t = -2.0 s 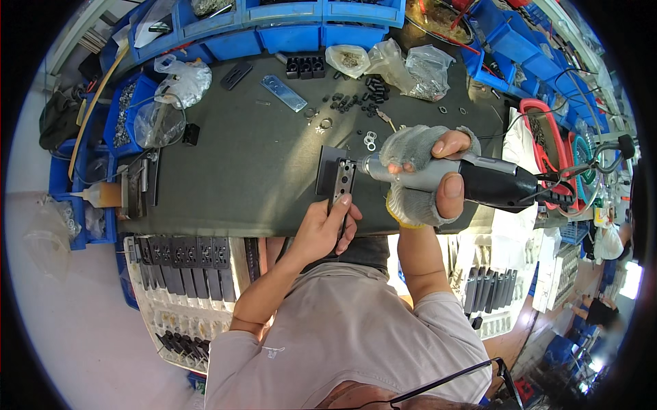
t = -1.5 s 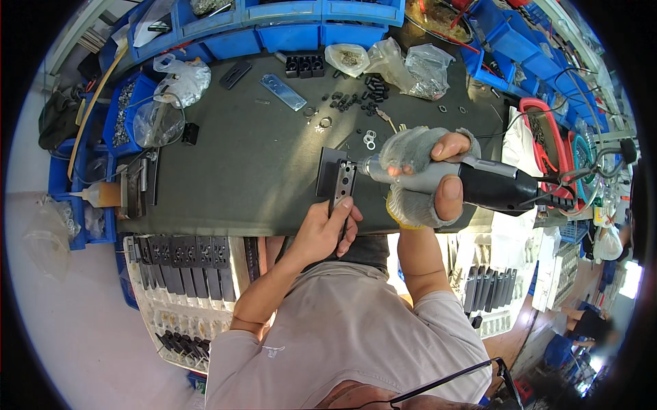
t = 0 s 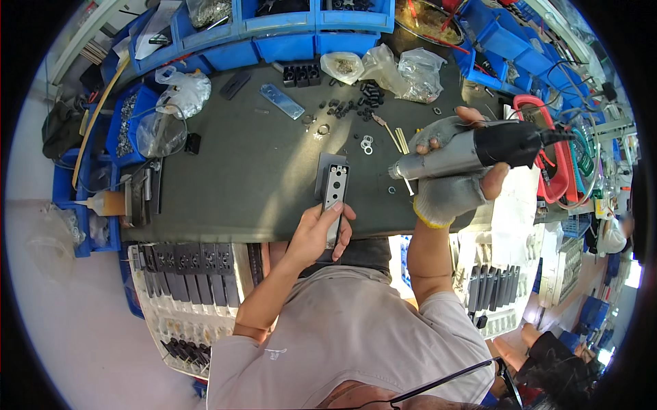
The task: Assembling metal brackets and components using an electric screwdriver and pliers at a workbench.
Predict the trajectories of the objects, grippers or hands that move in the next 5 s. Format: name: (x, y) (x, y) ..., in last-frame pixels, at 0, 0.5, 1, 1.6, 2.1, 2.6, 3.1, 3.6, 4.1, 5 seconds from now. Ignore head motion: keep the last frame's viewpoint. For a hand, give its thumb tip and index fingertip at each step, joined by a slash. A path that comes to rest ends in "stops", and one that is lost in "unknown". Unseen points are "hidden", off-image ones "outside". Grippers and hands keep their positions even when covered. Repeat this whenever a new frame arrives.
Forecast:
grey and black electric screwdriver: (472, 151) (464, 168) (459, 170) (390, 124) (380, 126) (378, 128) (369, 124) (361, 120) (360, 122) (375, 147)
dark grey handle assembly with metal plate: (334, 194) (335, 196) (332, 198) (317, 166) (322, 165) (311, 164) (307, 162) (305, 162) (305, 162) (322, 161)
left hand: (338, 202)/(351, 218) (340, 206)/(351, 221) (337, 208)/(348, 222) (339, 184)/(343, 188) (348, 189)/(350, 191) (340, 185)/(339, 174) (337, 184)/(328, 178) (336, 184)/(322, 181) (335, 186)/(322, 181) (337, 163)/(341, 178)
right hand: (513, 171)/(459, 106) (501, 186)/(457, 120) (494, 188)/(451, 125) (366, 164)/(398, 125) (365, 163)/(393, 141) (360, 164)/(395, 135) (361, 166)/(392, 134) (352, 164)/(380, 134) (353, 167)/(382, 136) (367, 193)/(396, 154)

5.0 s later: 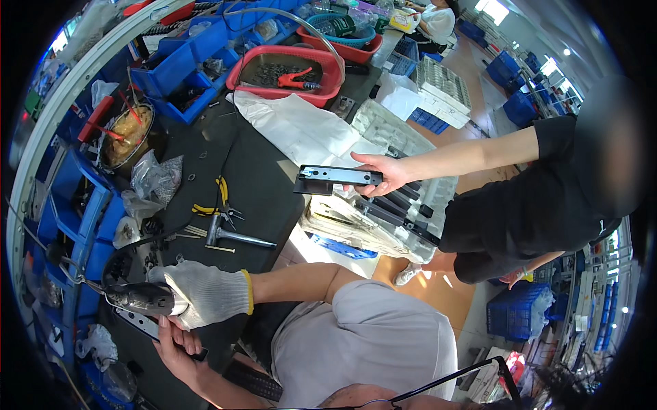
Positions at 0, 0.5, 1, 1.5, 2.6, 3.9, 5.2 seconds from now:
grey and black electric screwdriver: (144, 299) (170, 288) (192, 274) (184, 285) (184, 279) (166, 280) (198, 231)
dark grey handle assembly with metal plate: (150, 328) (154, 335) (178, 330) (180, 330) (183, 327) (195, 320) (180, 274)
left hand: (156, 319)/(168, 321) (169, 331)/(183, 344) (186, 321)/(196, 320) (185, 322)/(196, 323) (181, 326)/(203, 315) (199, 322)/(226, 322) (193, 287)/(189, 288)
right hand: (173, 321)/(158, 282) (165, 315)/(153, 298) (183, 301)/(172, 265) (173, 311)/(164, 274) (174, 295)/(163, 263) (152, 299)/(152, 264) (183, 247)/(180, 219)

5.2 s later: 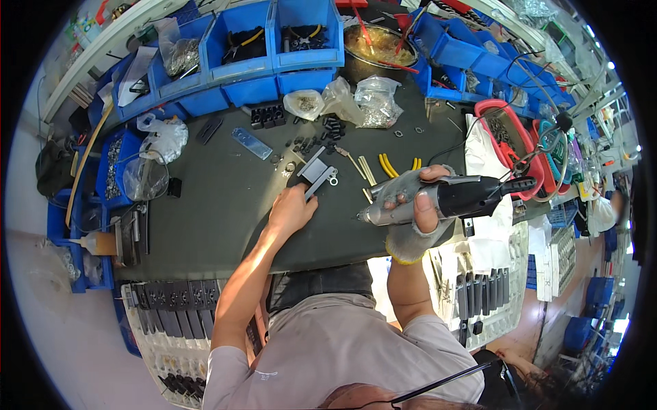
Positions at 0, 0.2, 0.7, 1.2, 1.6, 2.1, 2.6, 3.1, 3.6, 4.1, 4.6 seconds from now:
grey and black electric screwdriver: (437, 200) (435, 207) (415, 219) (412, 221) (413, 219) (414, 223) (415, 222) (412, 218) (418, 200) (403, 193) (403, 201)
dark grey handle assembly with metal plate: (315, 178) (303, 185) (295, 216) (297, 219) (297, 219) (295, 221) (294, 220) (296, 221) (300, 227) (306, 230) (308, 231)
left hand: (315, 198)/(307, 194) (310, 206)/(308, 207) (303, 221)/(306, 232) (306, 224)/(308, 237) (308, 224)/(310, 239) (306, 224)/(309, 237) (306, 224)/(310, 238) (308, 224)/(312, 240) (305, 228)/(321, 248) (310, 234)/(326, 256) (314, 238)/(325, 259)
right hand: (416, 195)/(427, 173) (415, 202)/(424, 175) (399, 225)/(400, 183) (394, 224)/(396, 185) (395, 223)/(396, 184) (396, 230)/(395, 189) (398, 229)/(398, 189) (396, 226)/(395, 183) (409, 198)/(409, 158) (386, 187)/(395, 154) (379, 196)/(389, 173)

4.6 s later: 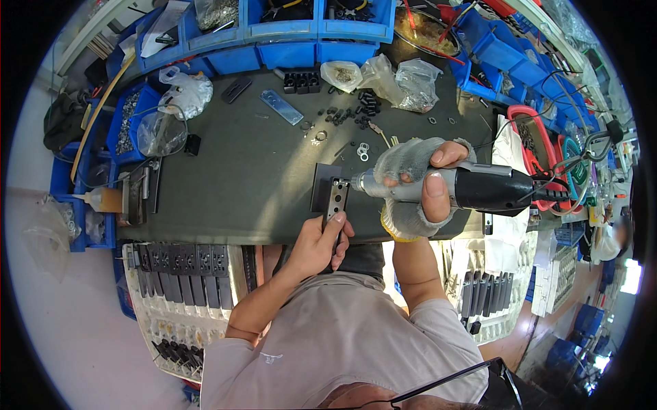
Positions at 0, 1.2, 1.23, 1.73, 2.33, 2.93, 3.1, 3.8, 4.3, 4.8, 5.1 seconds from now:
grey and black electric screwdriver: (452, 187) (475, 172) (476, 169) (457, 176) (446, 178) (446, 176) (447, 170) (450, 179) (444, 177) (443, 169) (445, 176)
left hand: (341, 213)/(348, 236) (333, 207)/(342, 226) (330, 205)/(339, 224) (337, 209)/(343, 227) (340, 214)/(347, 232) stops
right hand: (431, 178)/(440, 156) (467, 170)/(459, 124) (480, 167)/(464, 120) (505, 201)/(444, 121) (494, 219)/(413, 147) (511, 230)/(427, 133) (511, 200)/(432, 122) (487, 201)/(428, 149) (471, 200)/(418, 145) (509, 198)/(418, 121) (489, 209)/(422, 142)

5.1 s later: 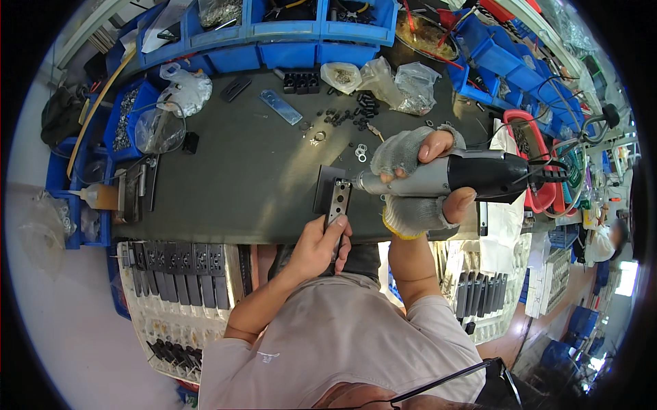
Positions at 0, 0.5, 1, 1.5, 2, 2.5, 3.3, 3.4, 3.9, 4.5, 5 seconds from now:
grey and black electric screwdriver: (446, 176) (459, 194) (469, 150) (476, 127) stops
dark grey handle assembly with metal plate: (336, 207) (338, 209) (324, 207) (292, 203) (286, 226) (195, 330) (219, 363) (223, 366) (231, 369) (231, 369) hidden
left hand: (343, 217)/(347, 234) (341, 226)/(351, 234) (331, 220)/(339, 228) (285, 215)/(283, 231) (295, 238)/(286, 239) (226, 317)/(182, 313) (250, 364)/(236, 367) (263, 359)/(255, 356) (259, 353)/(253, 349) (227, 219)/(221, 211) (282, 113)/(292, 103)
right hand: (488, 208)/(423, 143) (509, 241)/(448, 119) (487, 150)/(462, 107) (344, 199)/(355, 182) (323, 216)/(327, 216) (217, 334)/(219, 325) (214, 338)/(220, 336) (218, 343)/(224, 341) (233, 361)/(229, 346) (301, 232)/(298, 233) (312, 188)/(317, 186)

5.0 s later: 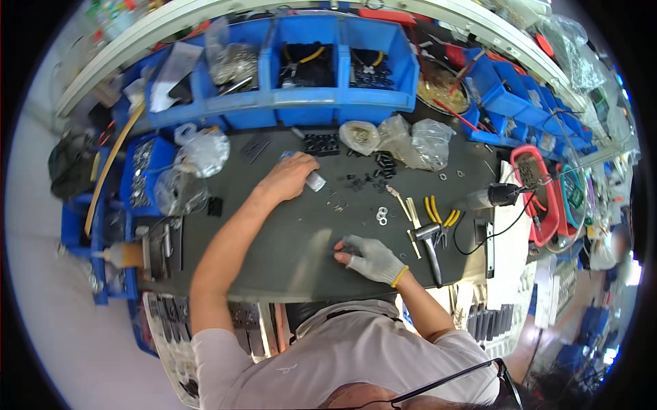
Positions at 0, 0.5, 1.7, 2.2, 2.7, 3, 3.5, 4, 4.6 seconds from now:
translucent blue plastic strip: (306, 173) (310, 160) (294, 219) (344, 239) hidden hidden hidden hidden hidden
black handle assembly with shiny plate: (490, 248) (490, 248) (490, 248) (490, 248) (468, 235) (525, 278) (500, 399) outside (525, 406)
red plastic stool: hidden hidden (345, 364) (360, 372) (351, 370) (323, 356) (321, 341) stops
left hand: (306, 174)/(315, 163) (301, 177)/(304, 174) (286, 209)/(284, 193) (445, 274)/(438, 272) (462, 235)/(460, 238) (510, 279)/(507, 275) (499, 392)/(496, 390) outside (514, 401)/(515, 399)
right hand: (341, 254)/(344, 248) (354, 251)/(361, 249) (360, 386)/(354, 384) (410, 384)/(406, 384) (412, 391)/(405, 390) (383, 383)/(375, 377) (282, 382)/(265, 377) (358, 399)/(357, 395) outside

